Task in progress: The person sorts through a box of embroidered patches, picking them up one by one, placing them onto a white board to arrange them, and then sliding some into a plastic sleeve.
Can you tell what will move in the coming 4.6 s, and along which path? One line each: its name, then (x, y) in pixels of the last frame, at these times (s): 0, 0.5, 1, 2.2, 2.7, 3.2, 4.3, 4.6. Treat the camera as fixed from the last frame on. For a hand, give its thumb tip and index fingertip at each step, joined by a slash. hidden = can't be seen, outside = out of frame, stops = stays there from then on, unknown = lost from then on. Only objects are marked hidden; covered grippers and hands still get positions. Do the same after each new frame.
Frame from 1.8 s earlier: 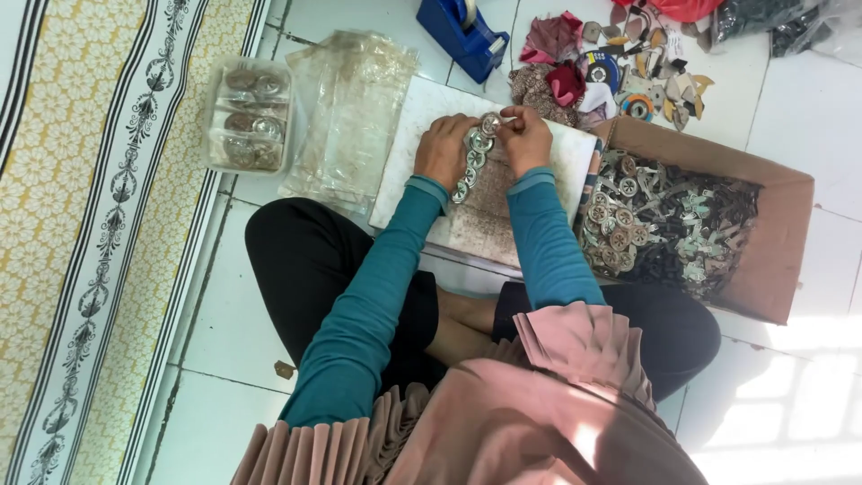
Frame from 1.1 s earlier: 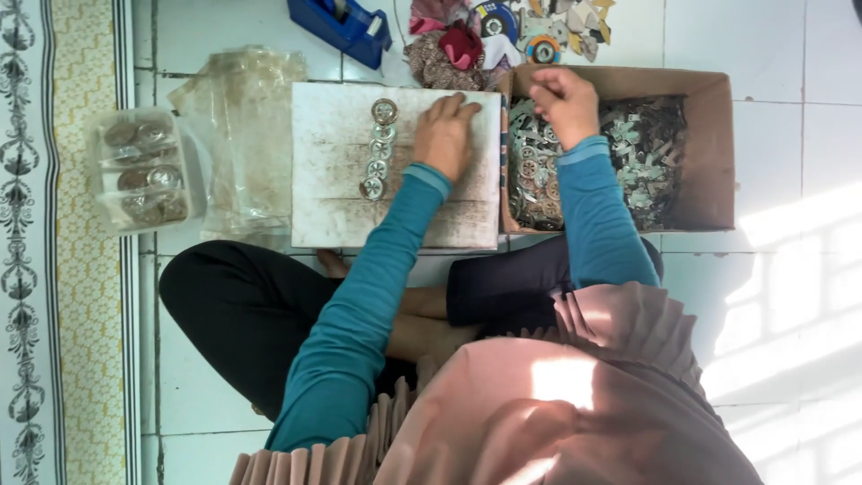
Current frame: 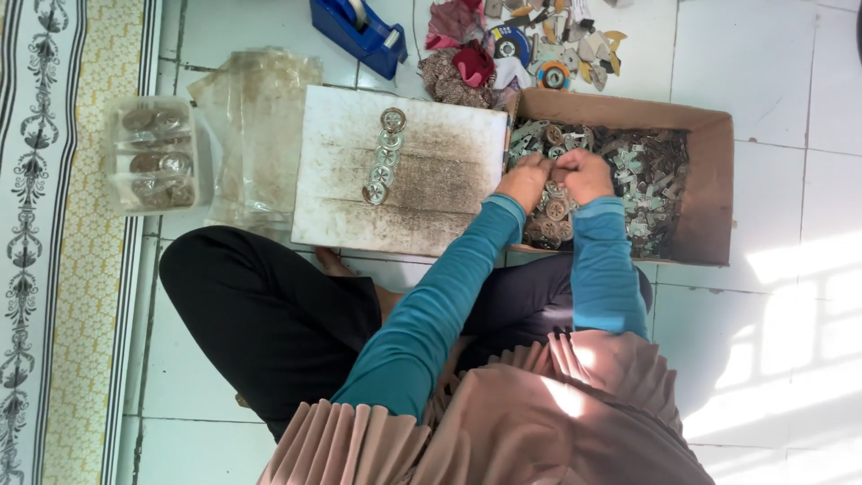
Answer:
round bronze-silver patch: (550, 163) (450, 127) (422, 114) stops
round silver patch: hidden hidden hidden hidden (550, 161) (528, 150) (407, 139) (407, 139)
left hand: (540, 177)/(547, 167) (450, 135)/(450, 113) (421, 119)/(418, 106) (530, 189)/(527, 186) (546, 173)/(553, 160) (516, 159)/(521, 139) (474, 144)/(478, 134) (536, 185)/(542, 178)
right hand: (562, 176)/(555, 164) (459, 125)/(463, 115) (435, 111)/(443, 107) (549, 182)/(545, 167) (547, 173)/(554, 161) (538, 153)/(543, 146) (527, 133)/(530, 121) (549, 181)/(550, 169)

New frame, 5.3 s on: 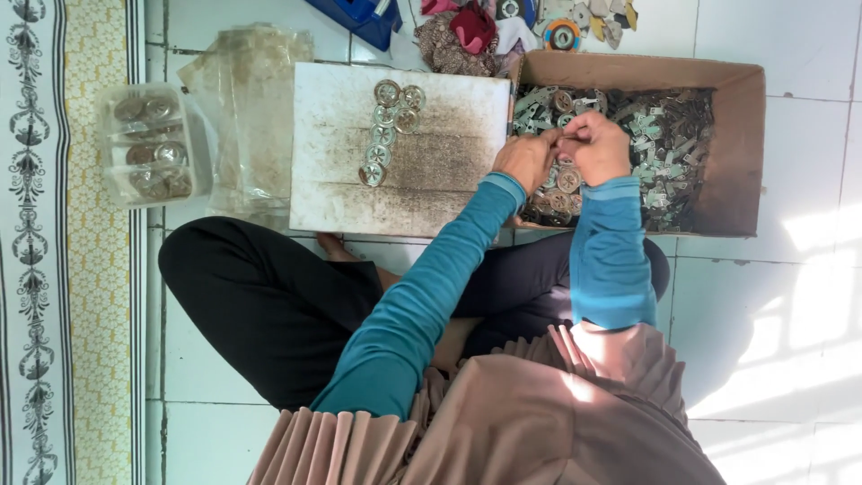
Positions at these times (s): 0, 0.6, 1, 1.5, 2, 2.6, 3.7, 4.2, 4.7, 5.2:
round silver patch: (559, 139) (442, 135) (408, 123) (413, 126) (419, 130) stops
left hand: (557, 152)/(557, 136) (440, 141)/(436, 119) (406, 131)/(403, 113) (423, 123)/(421, 107) (554, 167)/(559, 167) (550, 162)/(563, 134) (408, 156)/(399, 140) (567, 153)/(576, 142) (553, 164)/(560, 151) (488, 153)/(491, 130)
right hand: (550, 146)/(556, 133) (451, 136)/(452, 111) (418, 126)/(426, 113) (433, 118)/(441, 90) (575, 166)/(570, 150) (565, 172)/(564, 158) (417, 144)/(430, 131) (590, 152)/(586, 143) (578, 151)/(578, 148) (505, 142)/(508, 133)

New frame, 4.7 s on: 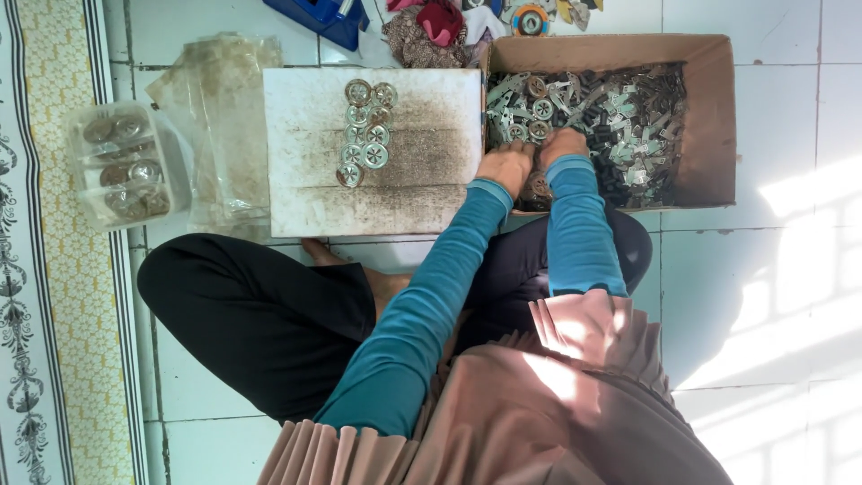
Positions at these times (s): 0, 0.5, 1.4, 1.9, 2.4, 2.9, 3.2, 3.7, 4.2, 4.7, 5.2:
round silver patch: (374, 155) (374, 155) (374, 155) (374, 155) (374, 155) (374, 155) (374, 155) (374, 155) (374, 155) (391, 193) hidden
round silver patch: hidden (459, 157) (397, 179) (386, 168) (400, 191) (400, 191) (400, 191) (400, 191) (400, 191) (405, 191) (396, 191)
clear plastic sleeve: hidden hidden hidden (272, 128) (256, 126) (261, 171) (265, 167) (358, 175) (318, 192) (326, 196) (331, 203)
left hand: (522, 168)/(528, 154) (449, 168)/(448, 145) (385, 194)/(378, 178) (273, 152)/(252, 147) (258, 158)/(240, 142) (216, 179)/(224, 177) (170, 145)/(167, 143) (377, 215)/(367, 192) (285, 199)/(293, 186) (289, 199)/(299, 191) (301, 205)/(304, 197)
right hand: (547, 151)/(547, 148) (465, 155)/(467, 145) (400, 180)/(410, 167) (381, 179)/(388, 181) (288, 168)/(281, 156) (289, 167)/(297, 159) (337, 187)/(335, 181) (377, 176)/(390, 184) (412, 179)/(418, 168) (406, 194)/(413, 185) (397, 193)/(408, 179)

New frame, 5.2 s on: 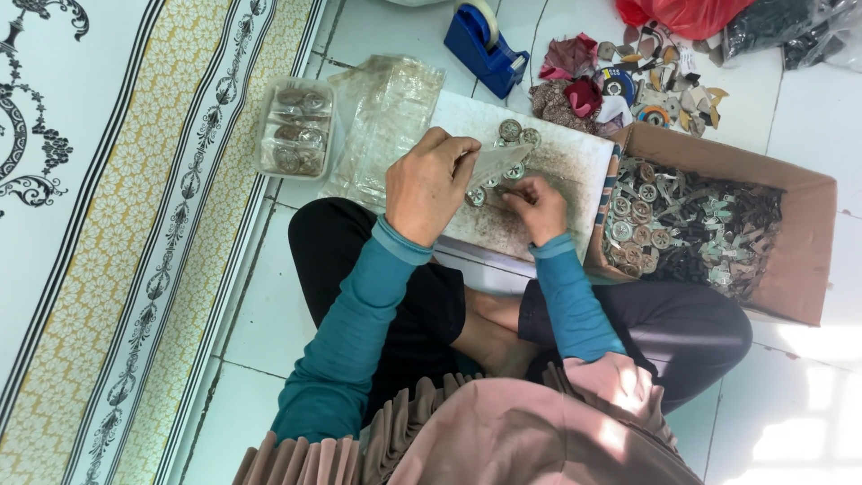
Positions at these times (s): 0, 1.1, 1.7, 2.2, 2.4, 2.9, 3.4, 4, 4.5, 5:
clear plastic sleeve: (492, 163) (483, 144) (459, 110) (467, 135) (478, 157) (488, 155) (501, 165) (486, 155) (470, 161) (488, 155)
left hand: (470, 156)/(474, 151) (449, 142)/(466, 135) (411, 127)/(446, 84) (424, 148)/(450, 103) (445, 162)/(470, 136) (448, 160)/(477, 126) (468, 163)/(497, 133) (451, 147)/(484, 123) (443, 151)/(464, 126) (455, 159)/(480, 130)
right hand: (502, 196)/(515, 187) (527, 131)/(513, 131) (487, 185)/(487, 170) (483, 192)/(482, 176) (489, 188)/(496, 172) (489, 186)/(501, 154) (505, 172)/(512, 159) (512, 134)/(510, 116) (518, 164)/(531, 137) (505, 178)/(523, 153)

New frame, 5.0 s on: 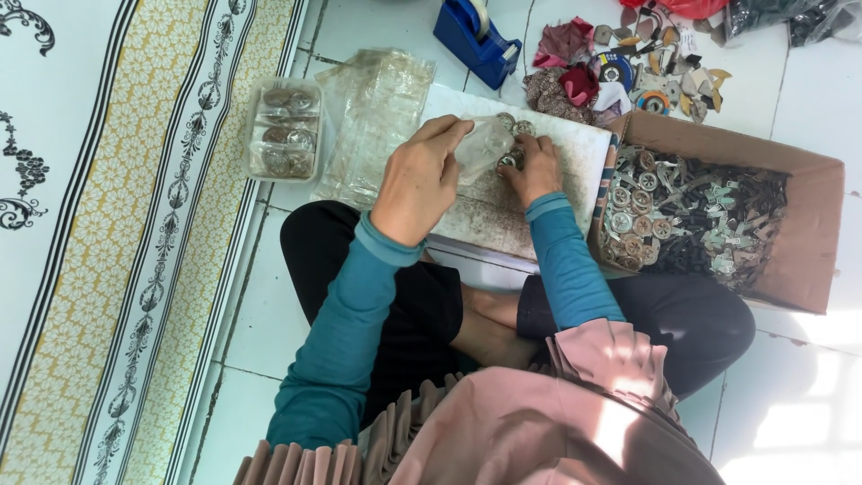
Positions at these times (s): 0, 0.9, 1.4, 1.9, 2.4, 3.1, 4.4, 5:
round bronze-silver patch: (524, 129) (524, 129) (524, 129) (526, 133) (517, 130) (506, 126) hidden hidden
round silver patch: (508, 162) (530, 143) hidden hidden hidden hidden hidden hidden
clear plastic sleeve: (480, 148) (475, 158) (467, 162) (467, 163) (486, 153) (483, 148) (493, 151) (487, 137)
left hand: (446, 153)/(470, 122) (441, 157)/(463, 129) (433, 154)/(457, 121) (437, 158)/(457, 130) (443, 156)/(473, 120) (444, 143)/(470, 112) (453, 150)/(483, 113) (453, 127)/(478, 94)
right hand: (501, 167)/(520, 141) (520, 148)/(530, 123) (531, 106)/(527, 83) (520, 143)/(531, 121) (527, 142)/(532, 127) (503, 131)/(511, 121) (498, 134)/(492, 108) (488, 151)/(487, 143)

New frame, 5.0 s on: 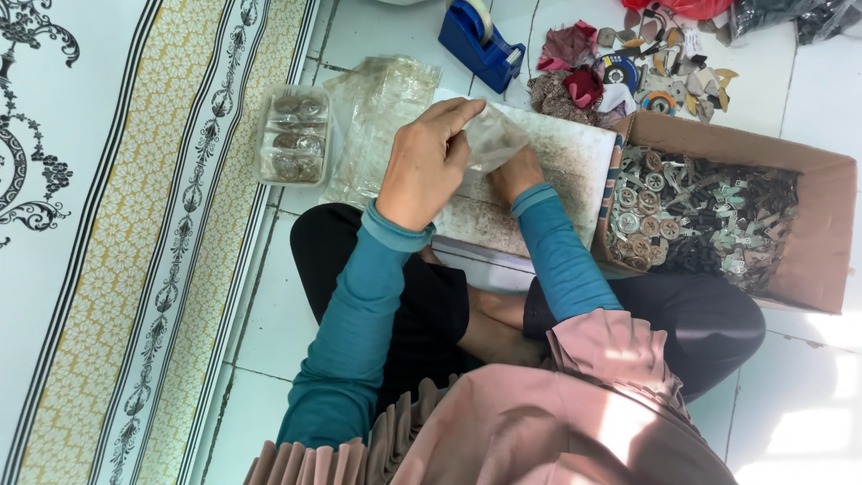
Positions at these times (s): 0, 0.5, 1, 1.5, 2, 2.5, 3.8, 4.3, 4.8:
round silver patch: hidden hidden (519, 164) (477, 141) hidden hidden hidden hidden hidden
round silver patch: hidden hidden (521, 163) (481, 137) hidden hidden hidden hidden hidden
round bronze-silver patch: hidden hidden (521, 163) (481, 137) hidden hidden hidden hidden hidden
clear plastic sleeve: (492, 140) (479, 155) (479, 158) (473, 154) (488, 132) (512, 135) (498, 223) (494, 231) (503, 237)
left hand: (458, 131)/(482, 99) (452, 141)/(470, 115) (452, 143)/(471, 118) (453, 132)/(475, 105) (438, 101)/(455, 82) (428, 174)/(435, 161) (465, 153)/(473, 138) (494, 173)/(487, 154) (488, 181)/(485, 163)
right hand: (494, 156)/(493, 147) (494, 161)/(509, 142) (509, 166)/(511, 147) (491, 128)/(490, 96) (507, 126)/(508, 123) (523, 102)/(523, 101) (491, 209)/(504, 172) (515, 190)/(534, 167) (513, 191)/(532, 160)

